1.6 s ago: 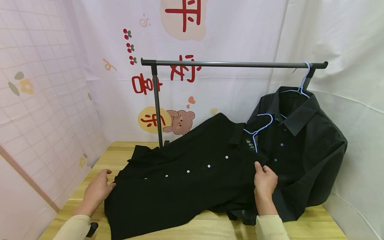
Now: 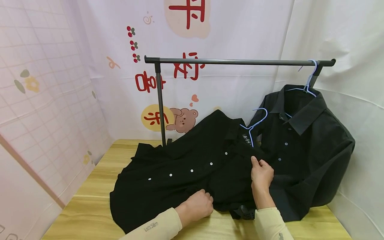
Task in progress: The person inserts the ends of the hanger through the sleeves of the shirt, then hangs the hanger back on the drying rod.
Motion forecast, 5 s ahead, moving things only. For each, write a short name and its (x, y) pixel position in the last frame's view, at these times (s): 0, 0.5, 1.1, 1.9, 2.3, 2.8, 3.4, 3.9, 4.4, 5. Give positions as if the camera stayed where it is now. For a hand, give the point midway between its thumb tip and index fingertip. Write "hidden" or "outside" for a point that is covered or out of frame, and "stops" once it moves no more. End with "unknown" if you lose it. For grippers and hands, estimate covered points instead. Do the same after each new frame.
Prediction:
black shirt with white buttons: (196, 171) (196, 172) (196, 172) (197, 172) (196, 172) (196, 172) (197, 172) (203, 165) (203, 157) (193, 156)
light blue hanger: (249, 129) (251, 129) (253, 131) (253, 132) (253, 132) (251, 130) (248, 128) (250, 106) (227, 80) (189, 75)
left hand: (205, 210) (201, 202) (137, 182) (124, 173) (134, 175) (143, 160) (161, 129) stops
right hand: (256, 164) (257, 164) (258, 165) (259, 165) (259, 166) (258, 165) (256, 161) (267, 139) (252, 111) (216, 96)

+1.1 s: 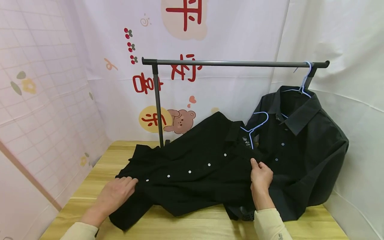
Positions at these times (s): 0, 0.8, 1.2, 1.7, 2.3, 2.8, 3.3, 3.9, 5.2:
black shirt with white buttons: (194, 173) (194, 173) (194, 173) (194, 173) (194, 173) (201, 165) (201, 157) (190, 156) (188, 163)
light blue hanger: (250, 132) (250, 132) (250, 133) (248, 130) (245, 129) (247, 107) (224, 81) (186, 76) (177, 88)
left hand: (135, 183) (121, 175) (131, 176) (141, 161) (159, 130) stops
right hand: (255, 165) (256, 166) (256, 166) (255, 165) (253, 162) (264, 139) (248, 112) (213, 97) unknown

